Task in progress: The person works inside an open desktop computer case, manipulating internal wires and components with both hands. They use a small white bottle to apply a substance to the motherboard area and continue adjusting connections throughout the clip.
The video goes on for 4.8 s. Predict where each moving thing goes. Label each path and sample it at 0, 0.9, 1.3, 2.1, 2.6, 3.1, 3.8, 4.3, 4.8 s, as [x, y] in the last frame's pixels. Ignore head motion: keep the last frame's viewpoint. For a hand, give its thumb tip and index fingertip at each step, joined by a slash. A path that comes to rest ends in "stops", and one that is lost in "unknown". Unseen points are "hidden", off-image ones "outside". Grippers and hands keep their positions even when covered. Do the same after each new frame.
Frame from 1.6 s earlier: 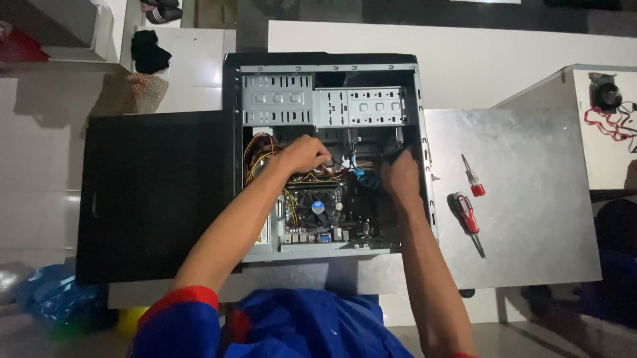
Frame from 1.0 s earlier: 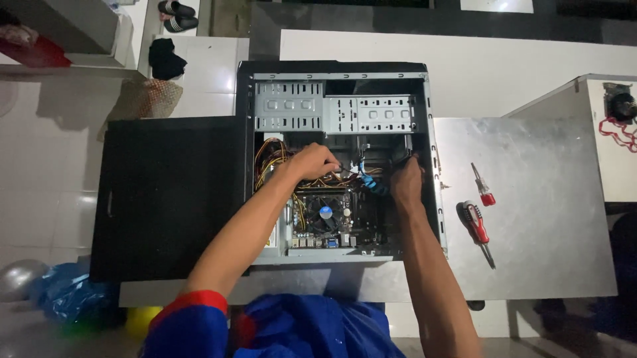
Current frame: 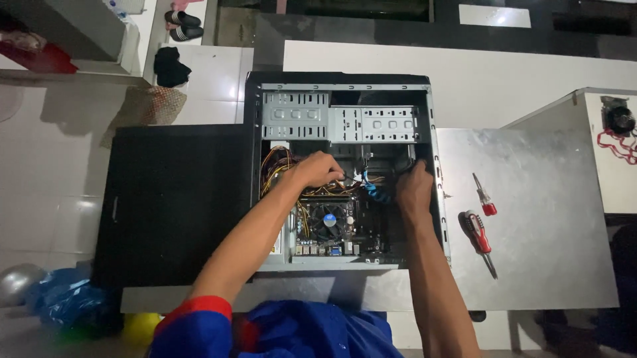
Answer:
left hand: [344, 177]/[345, 178] [344, 178]/[345, 179] [345, 176]/[345, 177] [340, 172]/[332, 180] [338, 174]/[323, 184] [341, 174]/[326, 183] [342, 174]/[341, 175] [336, 164]/[340, 160] [334, 164]/[327, 166]
right hand: [409, 175]/[412, 171] [409, 176]/[421, 160] [368, 180]/[383, 177] [362, 177]/[369, 181] [362, 178]/[369, 180] [393, 184]/[403, 188] [407, 173]/[410, 174] [380, 176]/[385, 176] [354, 191]/[346, 181]

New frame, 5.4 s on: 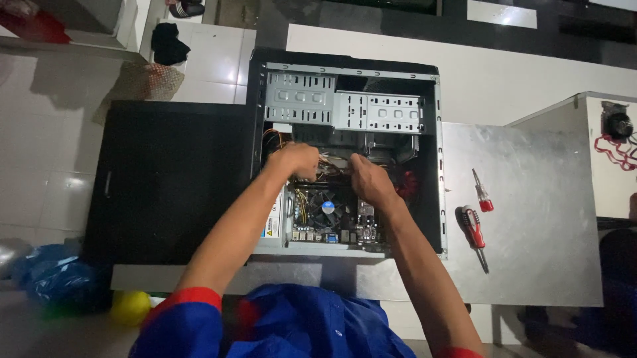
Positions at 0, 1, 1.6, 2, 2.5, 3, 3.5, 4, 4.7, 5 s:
bundle of yellow, red and black power wires: [328, 164] [331, 161] [329, 162] [329, 161] [330, 162] [329, 164] [330, 161] [301, 154] [304, 151] [305, 150]
left hand: [315, 180]/[308, 178] [323, 156]/[326, 144] [323, 162]/[315, 157] [316, 164]/[316, 159] [321, 165]/[321, 159] [319, 165]/[322, 158] [330, 161]/[332, 149] [270, 126]/[275, 121] [269, 126]/[274, 120] [292, 147]/[291, 143]
right hand: [354, 171]/[351, 169] [351, 172]/[349, 173] [349, 176]/[346, 175] [348, 179]/[338, 163] [347, 190]/[340, 170] [354, 197]/[344, 172] [347, 178]/[344, 171] [306, 169]/[304, 151] [310, 159]/[315, 164] [313, 163]/[317, 168]

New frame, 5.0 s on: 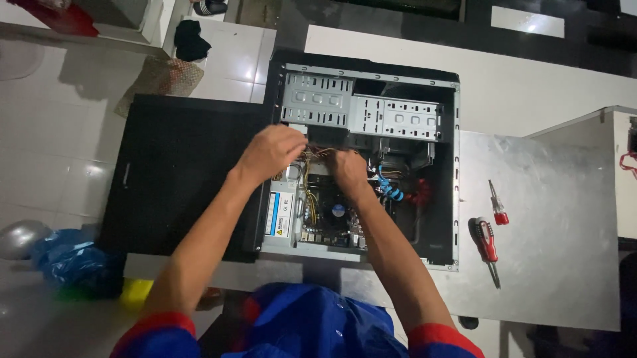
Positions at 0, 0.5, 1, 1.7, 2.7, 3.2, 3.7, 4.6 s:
bundle of yellow, red and black power wires: [320, 152] [332, 152] [333, 158] [335, 160] [333, 161] stops
left hand: [306, 148]/[306, 144] [330, 163]/[322, 159] [319, 169]/[318, 163] [326, 172]/[322, 160] [344, 139]/[346, 137] [321, 107]/[327, 110] [311, 108]/[315, 108] [308, 120]/[302, 102]
right hand: [326, 165]/[330, 170] [330, 160]/[331, 154] [348, 155]/[348, 149] [342, 170]/[342, 165] [332, 173]/[330, 157] [437, 158]/[437, 157] [449, 165]/[463, 151] [452, 166]/[463, 150]

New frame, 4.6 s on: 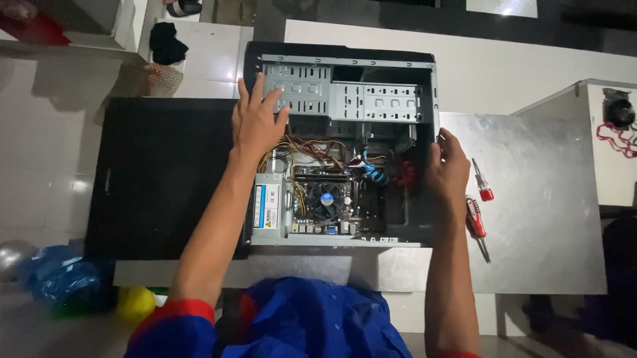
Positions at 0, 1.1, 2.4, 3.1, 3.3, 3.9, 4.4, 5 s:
large red and black screwdriver: [477, 225] [477, 225] [477, 225] [476, 220] [476, 219] [522, 131] [310, 141] [308, 148]
right hand: [433, 144]/[443, 127] [419, 217]/[435, 195] [462, 138]/[468, 128] [463, 180]/[477, 176] [454, 206]/[476, 205] [546, 113]/[549, 111] [302, 147]/[312, 124] [303, 155]/[311, 134]

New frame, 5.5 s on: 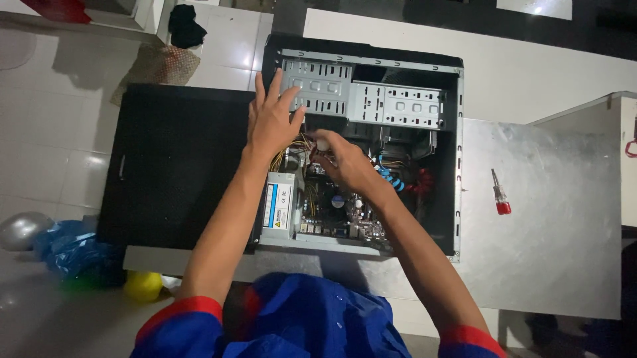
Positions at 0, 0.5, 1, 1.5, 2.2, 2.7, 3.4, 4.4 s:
large red and black screwdriver: [317, 153] [314, 149] [313, 157] [308, 156] [308, 159] [309, 160] [306, 162] [312, 160]
right hand: [311, 159]/[310, 132] [307, 155]/[302, 139] [306, 162]/[306, 145] [301, 158]/[307, 145] [304, 163]/[312, 149] [301, 164]/[308, 145] [301, 165]/[303, 146] [308, 162]/[311, 144]

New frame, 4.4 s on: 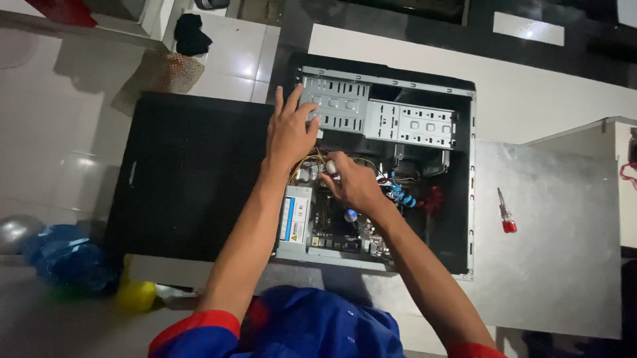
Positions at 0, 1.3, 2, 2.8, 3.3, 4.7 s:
large red and black screwdriver: [327, 174] [324, 173] [345, 169] [402, 184] stops
right hand: [324, 177]/[328, 159] [317, 175]/[323, 157] [342, 176]/[344, 162] [398, 190]/[403, 175] [396, 187]/[401, 174] [399, 190]/[404, 166]

